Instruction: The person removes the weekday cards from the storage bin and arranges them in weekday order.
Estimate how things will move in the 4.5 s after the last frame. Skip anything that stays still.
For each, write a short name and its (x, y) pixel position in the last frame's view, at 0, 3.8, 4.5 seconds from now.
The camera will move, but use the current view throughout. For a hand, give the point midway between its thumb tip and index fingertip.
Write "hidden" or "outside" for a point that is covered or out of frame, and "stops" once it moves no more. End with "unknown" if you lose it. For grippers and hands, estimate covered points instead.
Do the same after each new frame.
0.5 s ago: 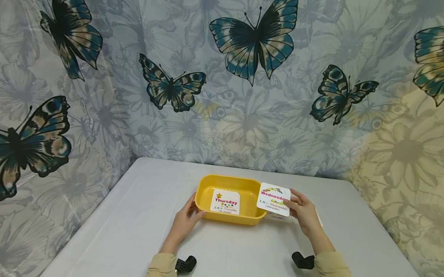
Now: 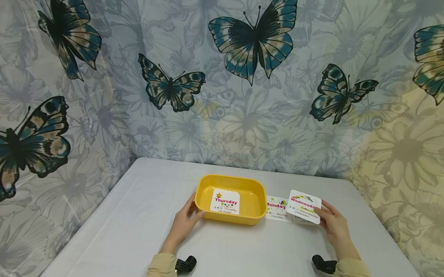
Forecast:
Wednesday card: (304, 207) (332, 216) (333, 217)
right hand: (326, 204) (355, 207) (330, 198)

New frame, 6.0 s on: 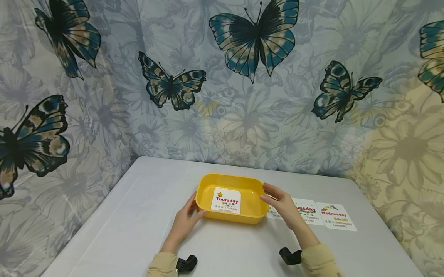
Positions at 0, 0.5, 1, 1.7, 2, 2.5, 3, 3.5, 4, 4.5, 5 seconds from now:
right hand: (268, 190) (258, 190) (251, 186) (246, 186) (244, 189) (242, 193) (241, 199) (241, 200) (242, 200) (243, 197) (245, 192)

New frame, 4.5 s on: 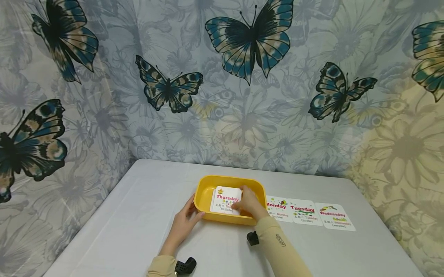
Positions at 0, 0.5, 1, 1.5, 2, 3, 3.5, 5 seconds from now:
Thursday card: (227, 199) (228, 198) (228, 195) (232, 192) (244, 199) (284, 219) (289, 230) (282, 237)
right hand: (242, 198) (243, 193) (243, 188) (250, 186) (265, 194) (304, 213) (308, 222) (300, 231)

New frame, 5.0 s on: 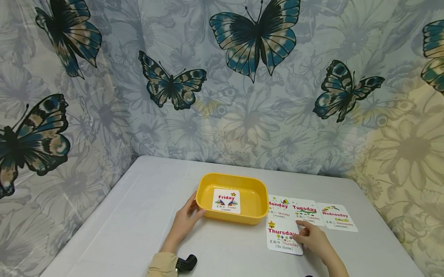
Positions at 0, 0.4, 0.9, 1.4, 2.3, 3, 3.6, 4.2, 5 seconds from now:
right hand: (302, 231) (302, 232) (302, 232) (302, 231) (292, 210) (268, 193) (250, 189) (243, 190) (241, 192)

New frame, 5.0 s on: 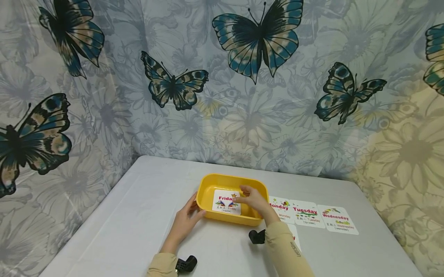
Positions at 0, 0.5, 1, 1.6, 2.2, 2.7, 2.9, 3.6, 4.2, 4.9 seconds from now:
Friday card: (227, 202) (227, 202) (227, 202) (227, 202) (229, 202) (231, 199) (233, 197) (240, 190) (256, 196) (277, 210)
right hand: (242, 193) (241, 197) (241, 199) (241, 201) (242, 201) (247, 192) (249, 188) (258, 182) (277, 190) (298, 204)

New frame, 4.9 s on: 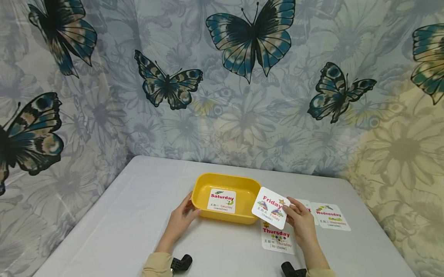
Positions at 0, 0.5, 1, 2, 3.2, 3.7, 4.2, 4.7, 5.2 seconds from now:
Friday card: (271, 208) (281, 217) (298, 228) (313, 238) stops
right hand: (292, 202) (301, 207) (317, 217) (326, 226) (327, 229) (327, 230) (327, 229) (323, 219) (301, 206)

